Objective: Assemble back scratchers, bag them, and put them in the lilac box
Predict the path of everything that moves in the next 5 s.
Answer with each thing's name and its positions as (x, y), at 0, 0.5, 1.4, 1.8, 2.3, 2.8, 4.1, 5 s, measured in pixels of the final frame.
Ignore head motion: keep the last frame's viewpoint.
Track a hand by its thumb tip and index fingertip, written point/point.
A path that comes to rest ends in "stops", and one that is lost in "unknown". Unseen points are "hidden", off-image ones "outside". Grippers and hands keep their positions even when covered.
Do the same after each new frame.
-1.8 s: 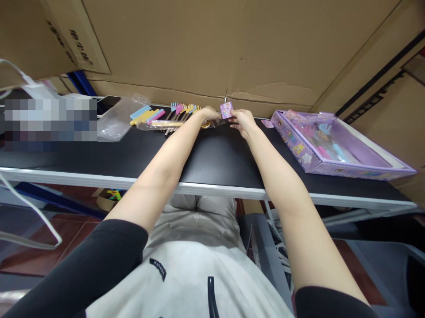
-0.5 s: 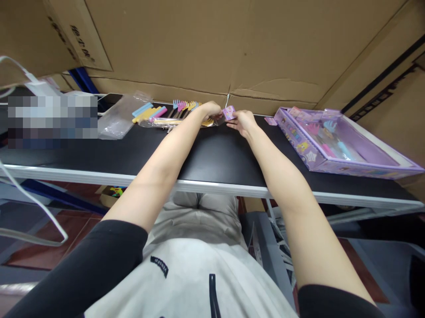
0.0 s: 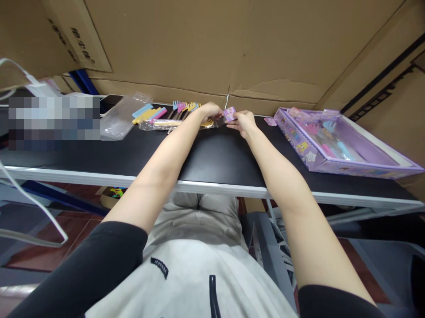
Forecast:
yellow back scratcher in clear bag: (180, 123) (180, 123) (180, 124) (180, 124) (180, 124) (183, 125) (194, 124) (186, 108)
small purple label card: (229, 115) (225, 116) (226, 118) (223, 121) (226, 116) (223, 118) (222, 117) (186, 80)
right hand: (228, 116)/(236, 111) (227, 119)/(232, 114) (227, 119)/(232, 114) (225, 121)/(229, 117) (228, 118)/(232, 114) (227, 117)/(229, 116) (226, 120)/(223, 117) (213, 117)/(211, 103)

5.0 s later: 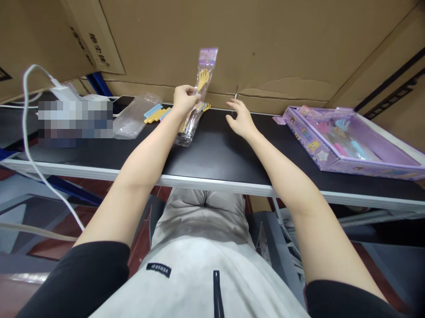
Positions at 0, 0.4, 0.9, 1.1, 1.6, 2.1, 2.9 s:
yellow back scratcher in clear bag: (196, 108) (192, 100) (190, 97) (190, 99) (193, 99) (196, 99) (199, 102)
small purple label card: (196, 81) (175, 60) (160, 71) (160, 74) (162, 76) (164, 77) (172, 82)
right hand: (222, 116)/(220, 103) (201, 121)/(207, 113) (205, 126)/(205, 112) (206, 125)/(208, 110) (206, 117)/(214, 108) (214, 117)/(219, 110) (214, 120)/(214, 106)

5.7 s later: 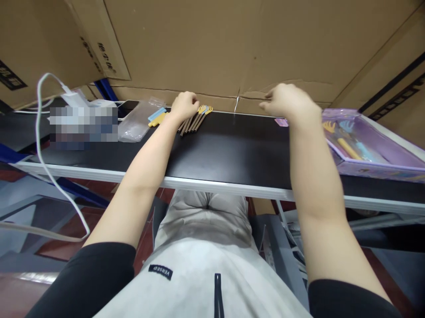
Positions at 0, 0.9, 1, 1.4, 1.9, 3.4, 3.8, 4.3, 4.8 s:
pink telescopic back scratcher: hidden (189, 119) (189, 119) (189, 119) (196, 115) (227, 123) (226, 123) (230, 122) (229, 121)
pink handle grip: hidden hidden hidden hidden hidden (175, 115) (178, 117) (196, 118) (196, 118)
left hand: (198, 108)/(199, 105) (186, 126)/(187, 121) (187, 126)/(187, 120) (189, 125)/(187, 119) (196, 116)/(193, 119) (179, 118)/(171, 114) (180, 119)/(175, 117) (193, 120)/(197, 118) (193, 120)/(196, 119)
right hand: (253, 109)/(261, 100) (226, 133)/(221, 132) (226, 133)/(221, 132) (226, 133)/(221, 133) (223, 132)/(218, 127) (228, 125)/(225, 124) (223, 127)/(220, 122) (228, 125)/(227, 123) (228, 124)/(227, 123)

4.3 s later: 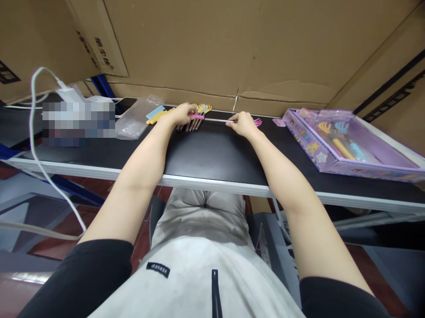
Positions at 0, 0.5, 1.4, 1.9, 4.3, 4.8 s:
pink telescopic back scratcher: (229, 121) (228, 120) (229, 118) (228, 119) (218, 122) (218, 122)
pink handle grip: (195, 117) (195, 117) (198, 116) (207, 117) (214, 130) (214, 130)
left hand: (192, 118)/(196, 116) (192, 119)/(195, 117) (199, 118)/(199, 116) (208, 120)/(208, 119) unknown

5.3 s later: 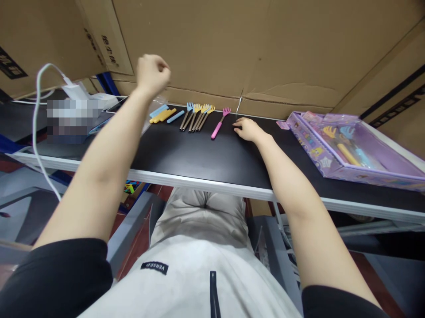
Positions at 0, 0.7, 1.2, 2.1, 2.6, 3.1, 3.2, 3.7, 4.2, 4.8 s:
pink telescopic back scratcher: (220, 123) (225, 120) (224, 107) (228, 108) (229, 107) (229, 107) (230, 106) (228, 100) (228, 101) (237, 105)
pink handle grip: (216, 131) (215, 124) (205, 109) (207, 108) (209, 109) (208, 109) (205, 109) (189, 102) (189, 104) (182, 107)
left hand: (166, 73)/(168, 73) (218, 126)/(215, 123) (206, 114)/(207, 109) (209, 110)/(209, 110) (213, 113)/(214, 111) (210, 113)/(211, 113) (207, 111)/(208, 112) (192, 105)/(194, 106) (192, 107)/(193, 109) (186, 110)/(185, 111)
right hand: (235, 129)/(230, 126) (235, 128)/(229, 125) (237, 116)/(237, 116) (233, 100)/(240, 107) (236, 97)/(236, 105) (235, 94)/(238, 105) (236, 94)/(240, 105) (252, 87)/(252, 100) (250, 92)/(255, 100) (281, 86)/(282, 105)

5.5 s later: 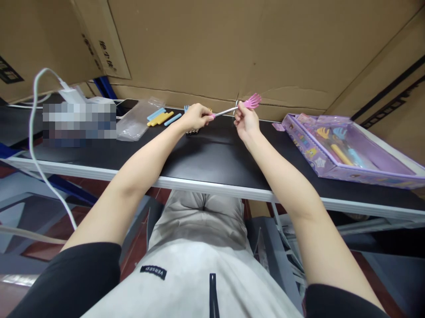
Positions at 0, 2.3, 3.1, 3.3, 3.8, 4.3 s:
pink handle grip: (210, 116) (201, 112) (179, 110) (179, 110) (180, 110) hidden
left hand: (214, 118)/(211, 123) (207, 116)/(204, 117) (185, 112)/(180, 116) (183, 112)/(179, 116) (186, 111)/(182, 113) unknown
right hand: (232, 89)/(239, 106) (228, 98)/(229, 108) (263, 96)/(265, 106) (272, 96)/(272, 107) (284, 93)/(273, 107) (258, 90)/(247, 105)

